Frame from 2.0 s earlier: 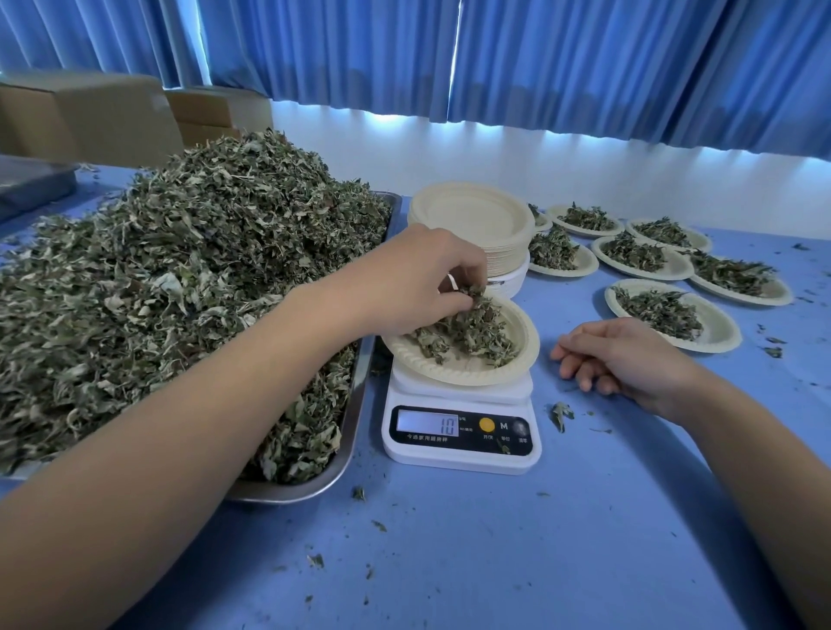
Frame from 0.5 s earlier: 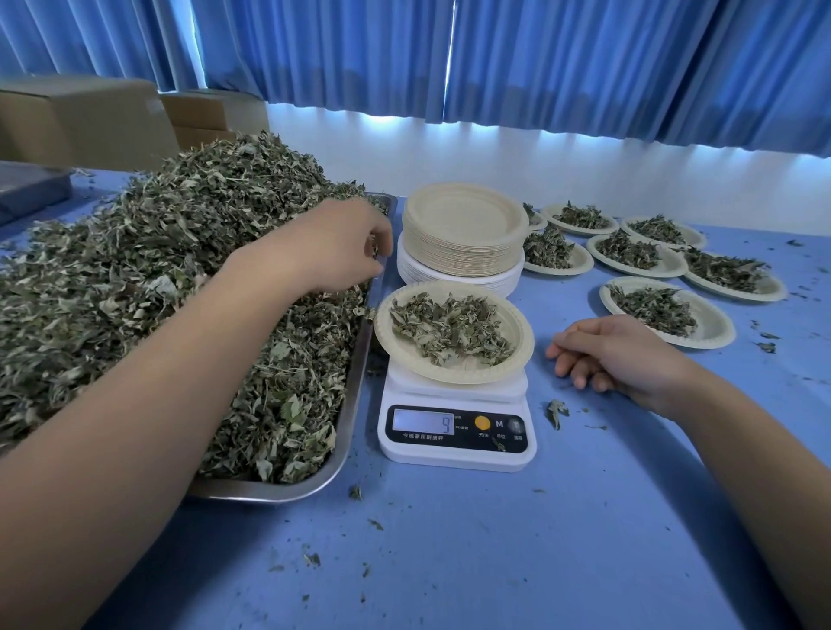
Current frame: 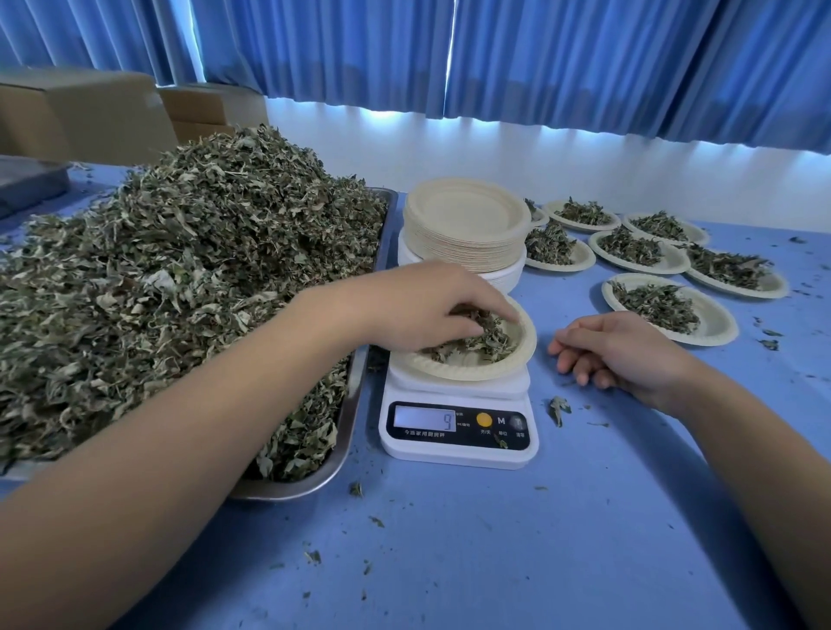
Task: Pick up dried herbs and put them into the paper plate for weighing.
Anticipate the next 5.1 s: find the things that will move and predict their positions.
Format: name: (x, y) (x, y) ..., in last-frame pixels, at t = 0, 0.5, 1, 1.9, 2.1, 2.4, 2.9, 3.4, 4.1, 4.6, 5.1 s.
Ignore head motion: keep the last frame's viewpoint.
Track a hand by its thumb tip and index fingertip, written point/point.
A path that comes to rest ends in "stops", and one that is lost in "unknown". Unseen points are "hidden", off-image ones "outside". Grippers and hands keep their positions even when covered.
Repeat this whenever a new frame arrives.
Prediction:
small pinch of dried herbs: hidden hidden hidden hidden hidden hidden hidden hidden (438, 327) (437, 289) (419, 267)
left hand: (479, 328)/(515, 315) (466, 348)/(488, 320) (470, 313)/(502, 307) (463, 299)/(443, 305) (463, 327)/(441, 321) (451, 351)/(444, 329) (438, 312)/(452, 308) (434, 329)/(448, 328) (436, 324)/(452, 325) (435, 287)/(448, 284) (411, 271)/(423, 263)

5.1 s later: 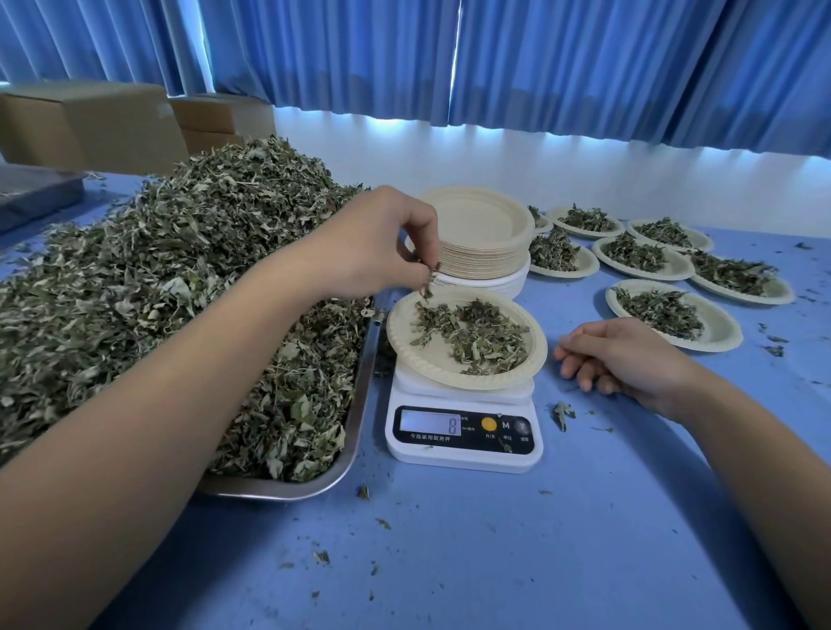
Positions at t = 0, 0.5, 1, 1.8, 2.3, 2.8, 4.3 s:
left hand: (417, 278)/(429, 270) (348, 320)/(355, 320) (413, 254)/(416, 261) (460, 325)/(470, 324) (465, 301)/(471, 299) (465, 282)/(473, 282) (341, 347)/(356, 311)

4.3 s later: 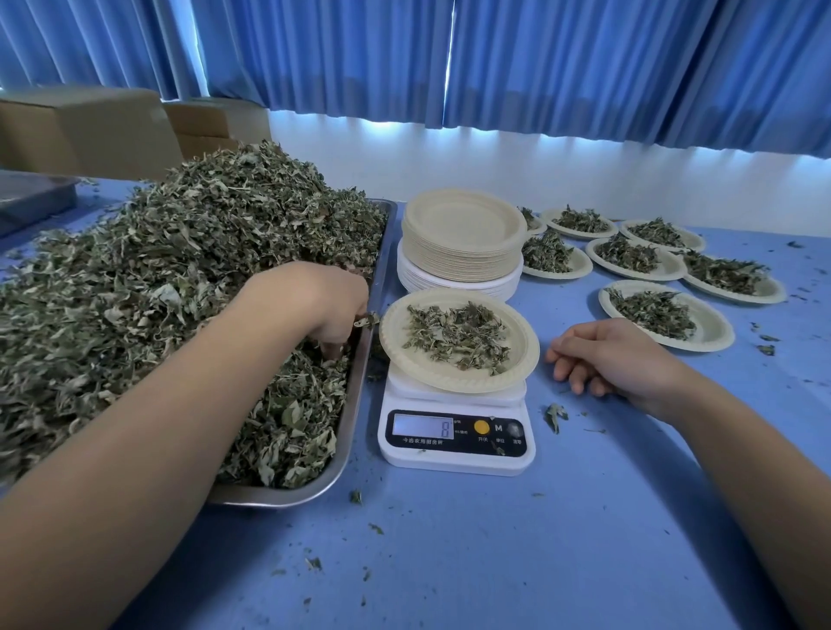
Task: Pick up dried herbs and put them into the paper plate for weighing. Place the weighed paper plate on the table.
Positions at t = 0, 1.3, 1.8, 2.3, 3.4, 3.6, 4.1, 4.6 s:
beige paper plate: (460, 340) (460, 340) (460, 340) (460, 340) (465, 339) (517, 318) (632, 304) (667, 262)
pinch of dried herbs: hidden (465, 341) (462, 303) (463, 283) hidden hidden hidden hidden
left hand: (334, 351)/(349, 315) (463, 348)/(481, 343) (449, 297)/(472, 306) (458, 291)/(478, 281) (441, 318)/(429, 291) (469, 299)/(464, 250) (554, 275)/(558, 282) (595, 242)/(605, 242)
right hand: (553, 345)/(552, 365) (552, 344)/(552, 365) (552, 344)/(551, 365) (552, 344)/(551, 365) (515, 343)/(521, 363) (562, 318)/(557, 335) (680, 297)/(680, 310) (723, 268)/(730, 267)

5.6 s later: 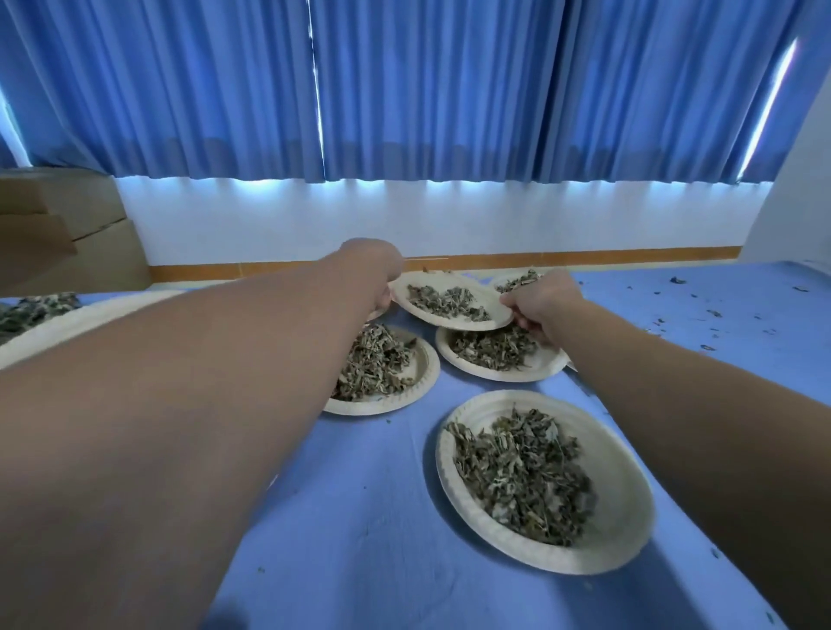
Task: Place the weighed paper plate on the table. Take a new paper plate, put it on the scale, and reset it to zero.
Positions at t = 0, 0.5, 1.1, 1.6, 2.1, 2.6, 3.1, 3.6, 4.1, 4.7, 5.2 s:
beige paper plate: (84, 321) (84, 321) (84, 321) (74, 385) (41, 380) (51, 379) (27, 371) outside hidden outside outside
right hand: (504, 302)/(517, 311) (274, 309)/(279, 319) (9, 472)/(44, 471) outside/(51, 450) (37, 428)/(70, 408) (187, 445)/(136, 430) (36, 363)/(119, 352) outside unknown

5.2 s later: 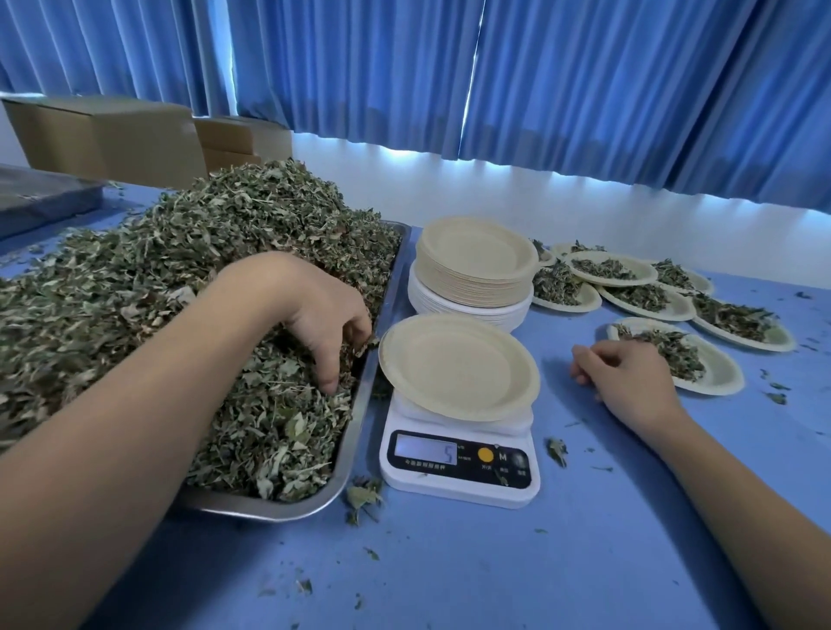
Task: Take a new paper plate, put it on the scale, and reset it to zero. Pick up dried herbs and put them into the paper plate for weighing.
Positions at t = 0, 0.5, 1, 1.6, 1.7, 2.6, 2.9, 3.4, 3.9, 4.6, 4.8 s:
handful of dried herbs: hidden hidden (351, 356) (347, 303) (345, 285) (466, 350) stops
pinch of dried herbs: hidden hidden hidden hidden hidden hidden hidden hidden hidden (365, 278) (404, 287)
left hand: (334, 393)/(358, 342) (326, 382)/(338, 345) (322, 371)/(343, 351) (326, 312)/(356, 291) (329, 299)/(355, 277) (455, 363)/(494, 325) (360, 303)/(402, 278) (340, 379)/(348, 345) (343, 377)/(348, 351) (367, 299)/(368, 273) (405, 304)/(397, 292)
right hand: (576, 343)/(575, 378) (516, 466)/(553, 476) (547, 437)/(567, 454) (567, 377)/(565, 404) (569, 364)/(564, 399) (564, 369)/(553, 395) (563, 372)/(551, 397) stops

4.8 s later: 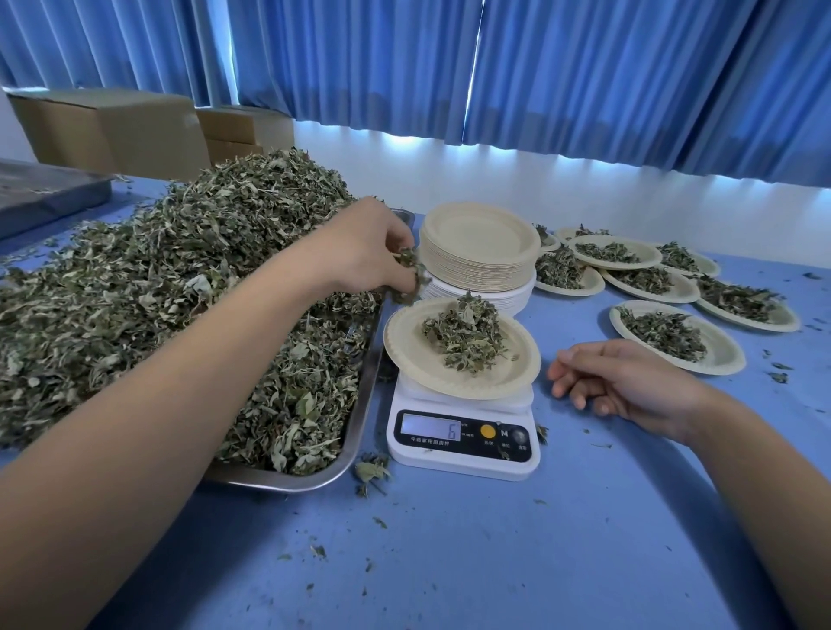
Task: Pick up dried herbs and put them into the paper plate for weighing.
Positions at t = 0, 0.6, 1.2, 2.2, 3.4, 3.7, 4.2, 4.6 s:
pinch of dried herbs: (408, 273) (431, 349) (431, 349) (431, 349) (431, 349) hidden hidden hidden
pinch of dried herbs: hidden hidden hidden hidden (388, 259) (436, 303) (420, 325) (420, 325)
left hand: (409, 290)/(401, 278) (347, 323)/(344, 304) (334, 370)/(343, 346) (349, 358)/(354, 331) (376, 256)/(391, 236) (416, 289)/(448, 279) (377, 280)/(428, 282) (389, 291)/(405, 298)

